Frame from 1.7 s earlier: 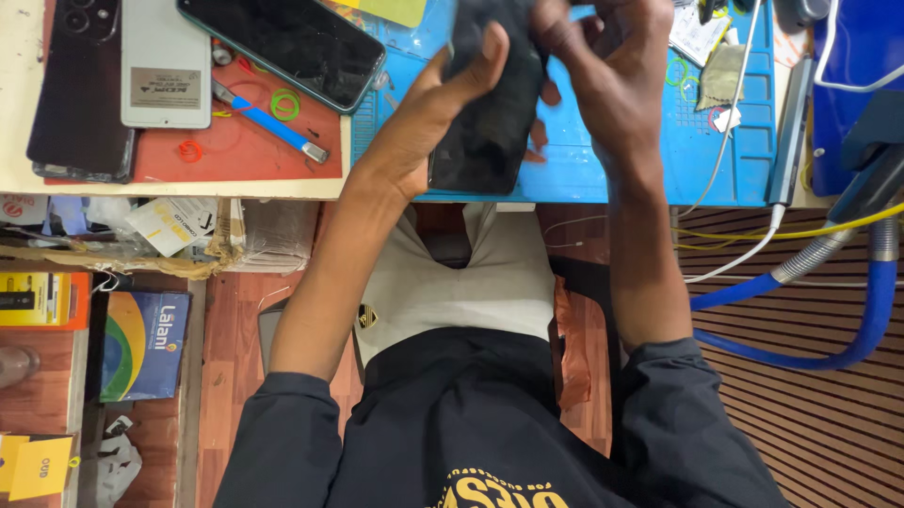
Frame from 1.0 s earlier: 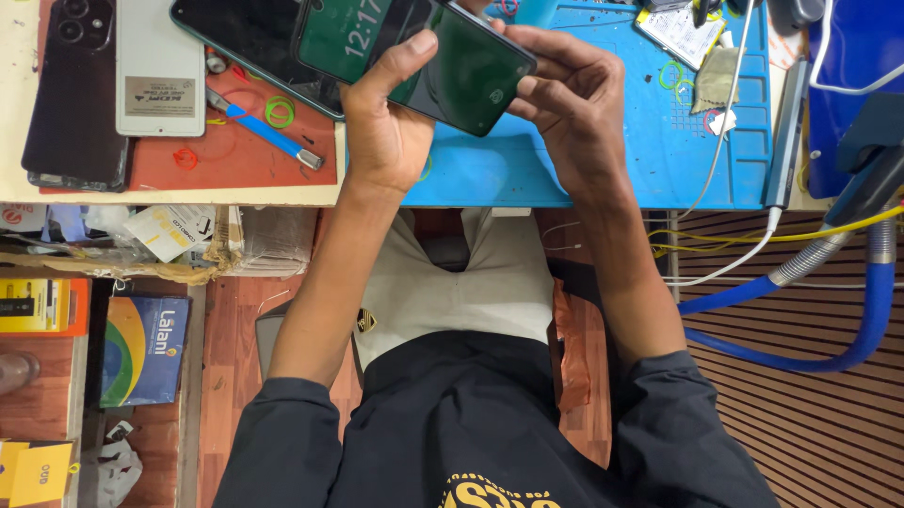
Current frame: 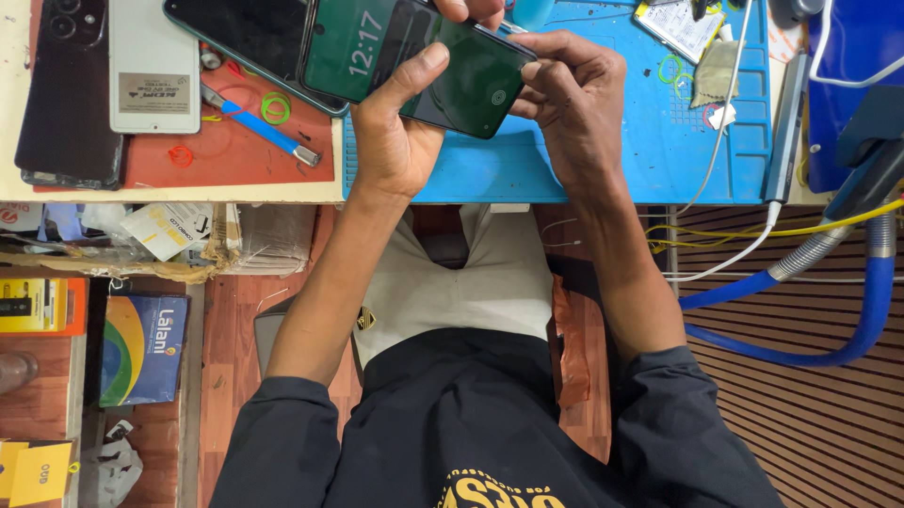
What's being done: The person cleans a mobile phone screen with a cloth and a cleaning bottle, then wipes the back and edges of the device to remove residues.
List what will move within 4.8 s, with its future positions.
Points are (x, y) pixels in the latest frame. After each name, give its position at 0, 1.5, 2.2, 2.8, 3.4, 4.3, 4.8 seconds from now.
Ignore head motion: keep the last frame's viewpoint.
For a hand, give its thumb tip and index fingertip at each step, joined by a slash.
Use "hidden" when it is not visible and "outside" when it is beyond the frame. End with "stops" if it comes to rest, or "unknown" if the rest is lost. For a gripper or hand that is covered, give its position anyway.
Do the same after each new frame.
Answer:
left hand: (435, 59)/(451, 24) (438, 50)/outside (463, 61)/(431, 1) (463, 60)/(428, 0) (464, 62)/(429, 4) (454, 53)/(428, 5) (463, 63)/(428, 11)
right hand: (535, 63)/(516, 48) (530, 91)/(504, 51) (537, 89)/(514, 50) (538, 80)/(516, 52) (540, 79)/(519, 51) (523, 72)/(552, 48) (530, 79)/(520, 45)

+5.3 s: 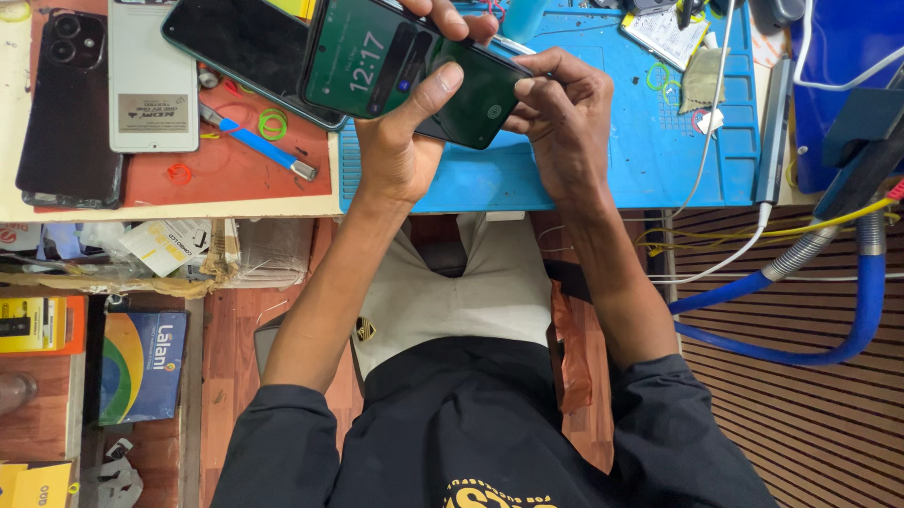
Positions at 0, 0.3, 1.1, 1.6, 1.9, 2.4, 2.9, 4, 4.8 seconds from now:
black smartphone with green lock screen: (415, 73) (405, 60) (513, 120) (508, 122) (509, 123) (510, 122) (510, 120) (511, 127) (488, 116)
left hand: (458, 85)/(422, 31) (431, 63)/(420, 14) (491, 73)/(527, 24) (498, 51)/(513, 27) (500, 43)/(512, 28) (502, 41)/(507, 27) (501, 35)/(507, 21) (521, 47)/(524, 21) (468, 40)/(499, 39)
right hand: (527, 82)/(513, 75) (487, 109)/(486, 57) (541, 76)/(538, 52) (530, 85)/(529, 62) (528, 89)/(528, 55) (525, 93)/(528, 59) (531, 76)/(528, 63) (575, 58)/(553, 38) (512, 102)/(505, 82)

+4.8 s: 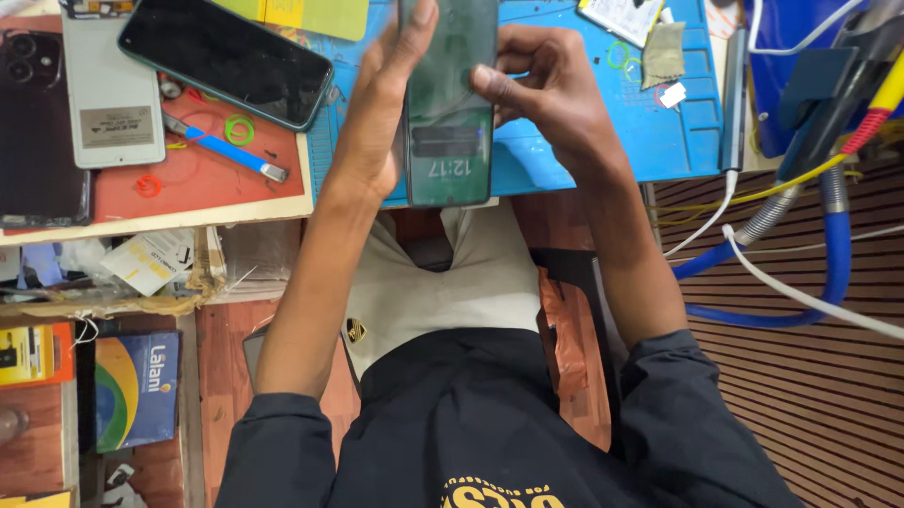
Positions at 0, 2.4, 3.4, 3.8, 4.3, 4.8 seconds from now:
black smartphone with green lock screen: (449, 96) (419, 89) stops
teal cleaning bottle: hidden (523, 38) (524, 20) (492, 27) stops
small beige cloth: (664, 54) (664, 54) (664, 54) (490, 146) (524, 71) (487, 78)
left hand: (419, 18)/(452, 16) (369, 33)/(446, 29) (370, 34)/(444, 29) (364, 24)/(442, 22) stops
right hand: (471, 78)/(464, 60) (530, 56)/(552, 1) (523, 30)/outside (505, 104)/(516, 92) (510, 65)/(505, 42) (485, 89)/(492, 76)

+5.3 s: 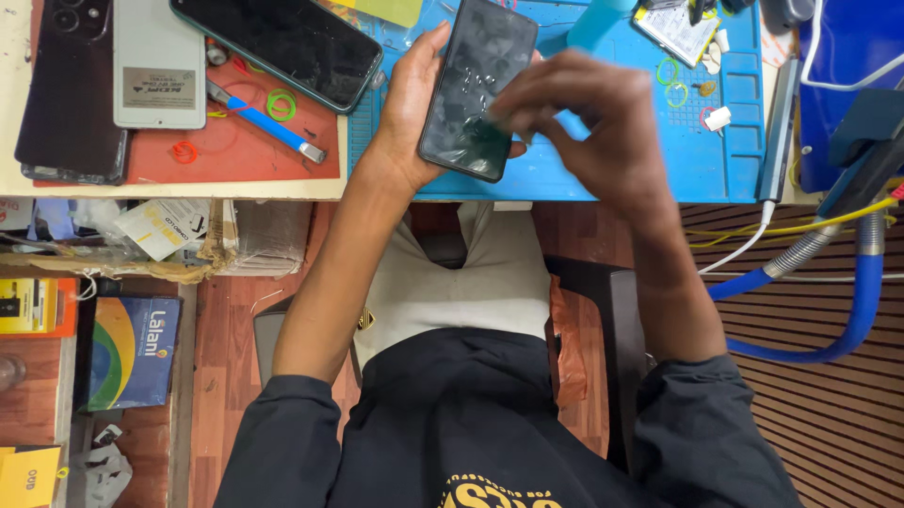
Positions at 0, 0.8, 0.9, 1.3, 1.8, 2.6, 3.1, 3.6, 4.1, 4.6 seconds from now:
black smartphone with green lock screen: (477, 89) (483, 90) (485, 93) (491, 100) (500, 87) (492, 106) (494, 101) (483, 97) (465, 83) (451, 66)
small beige cloth: (500, 119) (442, 144) (455, 123) (515, 31) (423, 145) hidden hidden (557, 55) (496, 89) (483, 132)
left hand: (446, 21)/(518, 40) (453, 21)/(507, 47) (458, 27)/(514, 54) (463, 17)/(526, 74) (443, 2)/(538, 58) outside/(535, 61) (483, 6)/(536, 81) (458, 23)/(531, 66) (414, 12)/(503, 20) (390, 3)/outside
right hand: (511, 118)/(505, 102) (482, 136)/(468, 129) (495, 105)/(488, 96) (520, 74)/(505, 67) (484, 133)/(455, 130) (509, 79)/(490, 66) unknown

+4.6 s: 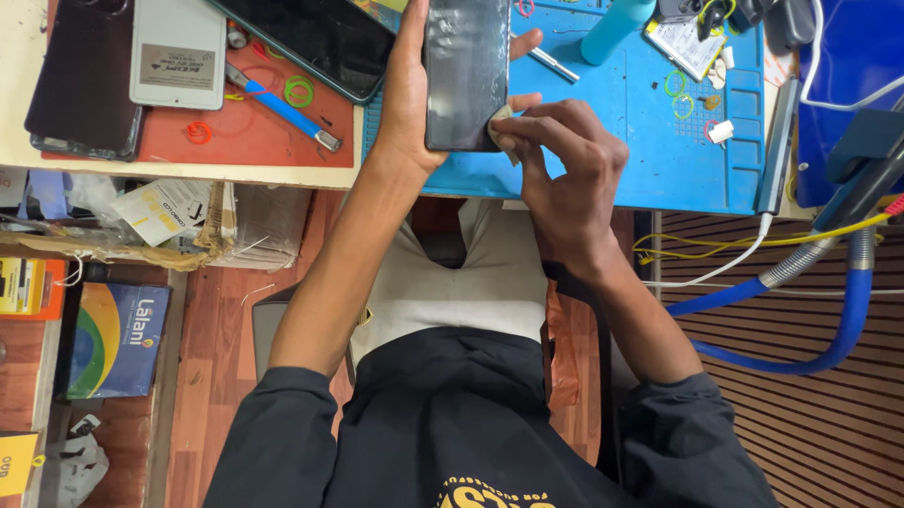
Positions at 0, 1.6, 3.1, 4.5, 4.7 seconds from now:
black smartphone with green lock screen: (468, 63) (513, 116) (496, 113) (499, 105) (501, 91)
small beige cloth: (503, 130) hidden (583, 58) hidden (441, 153)
left hand: outside outside/(570, 40) (470, 3)/(561, 72) outside/(552, 50) outside/(554, 38)

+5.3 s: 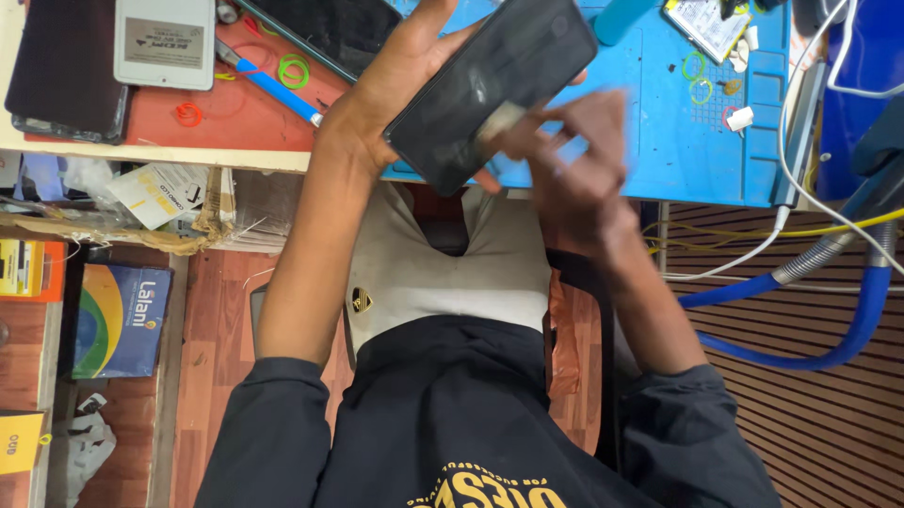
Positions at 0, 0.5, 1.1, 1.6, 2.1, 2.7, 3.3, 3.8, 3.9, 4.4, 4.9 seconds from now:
black smartphone with green lock screen: (490, 90) (500, 96) (515, 67) (524, 64) (524, 63) (522, 65) (524, 65) (519, 72) stops
small beige cloth: (499, 123) (620, 80) stops
left hand: outside/(539, 29) outside/(547, 4) outside outside/(441, 32) outside/(449, 28) outside/(456, 34) outside/(479, 10) outside/(407, 29) (473, 0)/(414, 38) outside/(425, 44) outside
right hand: (525, 143)/(512, 139) (639, 39)/(622, 4) (581, 73)/(544, 28) (568, 76)/(555, 36) (564, 88)/(562, 38) (558, 100)/(565, 43) (561, 97)/(566, 42) (558, 102)/(561, 43) (558, 102)/(562, 44) (554, 104)/(560, 48) (559, 96)/(560, 44)

